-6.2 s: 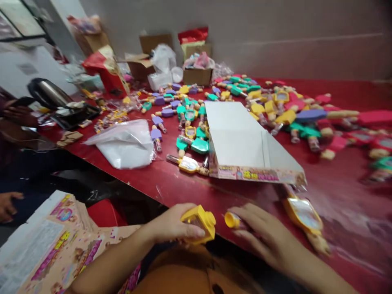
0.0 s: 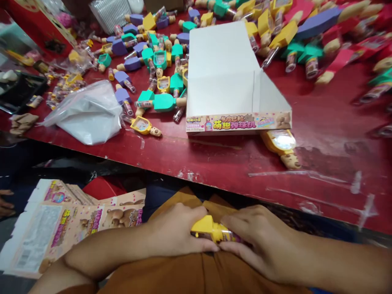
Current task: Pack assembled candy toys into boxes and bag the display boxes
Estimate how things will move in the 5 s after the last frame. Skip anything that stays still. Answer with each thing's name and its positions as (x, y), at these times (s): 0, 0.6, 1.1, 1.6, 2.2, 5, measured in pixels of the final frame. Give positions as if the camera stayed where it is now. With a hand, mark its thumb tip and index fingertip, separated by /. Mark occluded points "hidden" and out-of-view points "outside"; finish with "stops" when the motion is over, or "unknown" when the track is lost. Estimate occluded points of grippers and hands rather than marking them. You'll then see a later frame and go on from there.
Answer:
yellow paddle-shaped toy body: (205, 228) (203, 218) (198, 210) (194, 203) (201, 230) (218, 135)
candy tube with yellow collar: (227, 235) (220, 220) (216, 209) (213, 200) (224, 235) hidden
white cardboard display box with printed edge: (230, 86) (230, 86) (230, 86) (230, 86) (230, 86) (290, 42)
left hand: (216, 250)/(202, 231) (216, 246)/(205, 222) (198, 185)/(201, 175) (200, 230)/(198, 204) (206, 246)/(196, 230) (223, 168)/(228, 154)
right hand: (222, 239)/(226, 243) (218, 227)/(218, 223) unknown

